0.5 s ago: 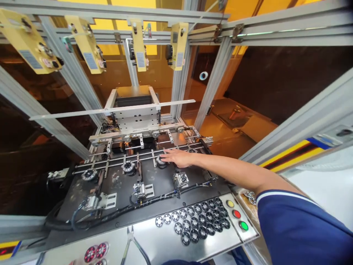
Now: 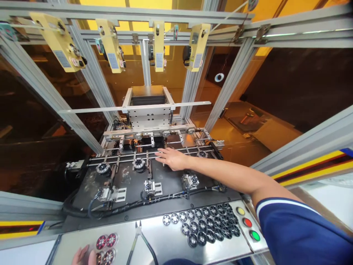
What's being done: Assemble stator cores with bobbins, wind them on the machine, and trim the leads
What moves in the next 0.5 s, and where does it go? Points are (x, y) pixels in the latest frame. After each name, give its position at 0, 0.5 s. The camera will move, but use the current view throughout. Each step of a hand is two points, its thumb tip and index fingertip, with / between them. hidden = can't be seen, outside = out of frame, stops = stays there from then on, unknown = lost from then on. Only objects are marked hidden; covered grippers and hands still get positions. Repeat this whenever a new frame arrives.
right hand: (169, 164)/(157, 160) (151, 168)/(138, 167)

